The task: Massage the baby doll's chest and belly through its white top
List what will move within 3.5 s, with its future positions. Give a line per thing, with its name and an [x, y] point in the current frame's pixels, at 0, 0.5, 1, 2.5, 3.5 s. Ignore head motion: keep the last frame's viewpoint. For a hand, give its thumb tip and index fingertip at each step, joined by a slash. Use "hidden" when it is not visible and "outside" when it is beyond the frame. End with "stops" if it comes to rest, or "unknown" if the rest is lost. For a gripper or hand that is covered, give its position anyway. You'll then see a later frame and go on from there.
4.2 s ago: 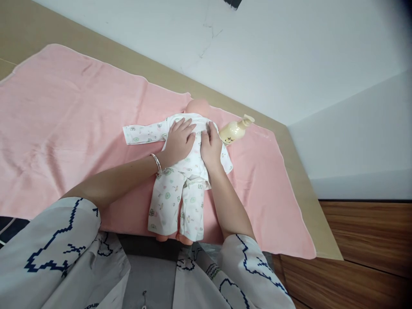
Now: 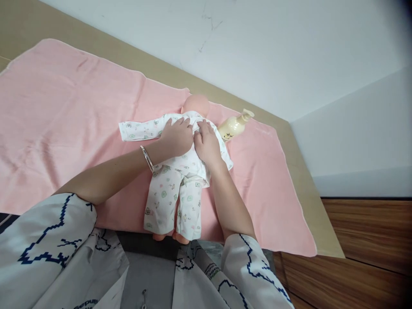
left hand: [190, 135]/[191, 131] [188, 129]/[190, 118] [190, 133]/[189, 122] [190, 132]/[188, 134] [193, 127]/[190, 119]

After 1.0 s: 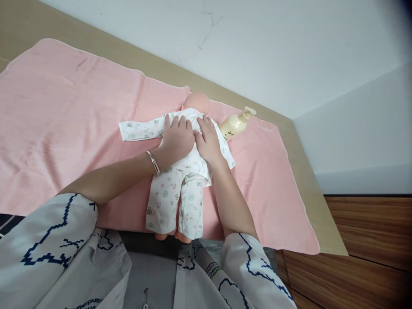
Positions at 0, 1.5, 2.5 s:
left hand: [191, 131]/[190, 121] [190, 131]/[188, 133] [193, 126]/[191, 118]

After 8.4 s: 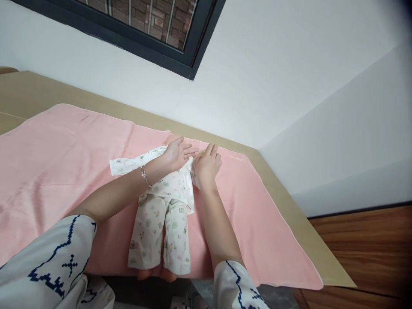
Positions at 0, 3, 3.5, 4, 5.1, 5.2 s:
left hand: [184, 136]/[192, 145] [219, 191]/[229, 175] unknown
right hand: [203, 155]/[211, 143] [140, 230]/[135, 208] unknown

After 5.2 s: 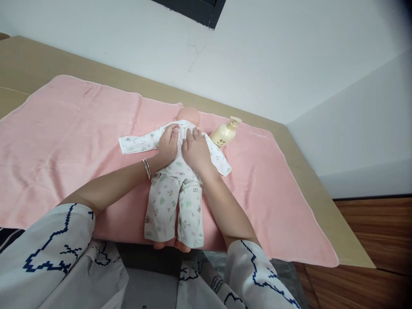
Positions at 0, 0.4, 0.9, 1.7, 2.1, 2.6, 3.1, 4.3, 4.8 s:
left hand: [177, 127]/[181, 127] [181, 138]/[183, 128] [183, 138]/[184, 132] [184, 139]/[181, 136] [183, 136]/[180, 128] [183, 146]/[180, 142] [181, 145]/[178, 143] [181, 134]/[179, 136] [184, 140]/[182, 137]
right hand: [185, 139]/[187, 129] [190, 135]/[197, 129] [188, 136]/[192, 128] [190, 138]/[189, 139] [190, 135]/[189, 138] [189, 136]/[190, 132] [187, 137]/[188, 137] [192, 139]/[190, 146] [194, 136]/[194, 138]

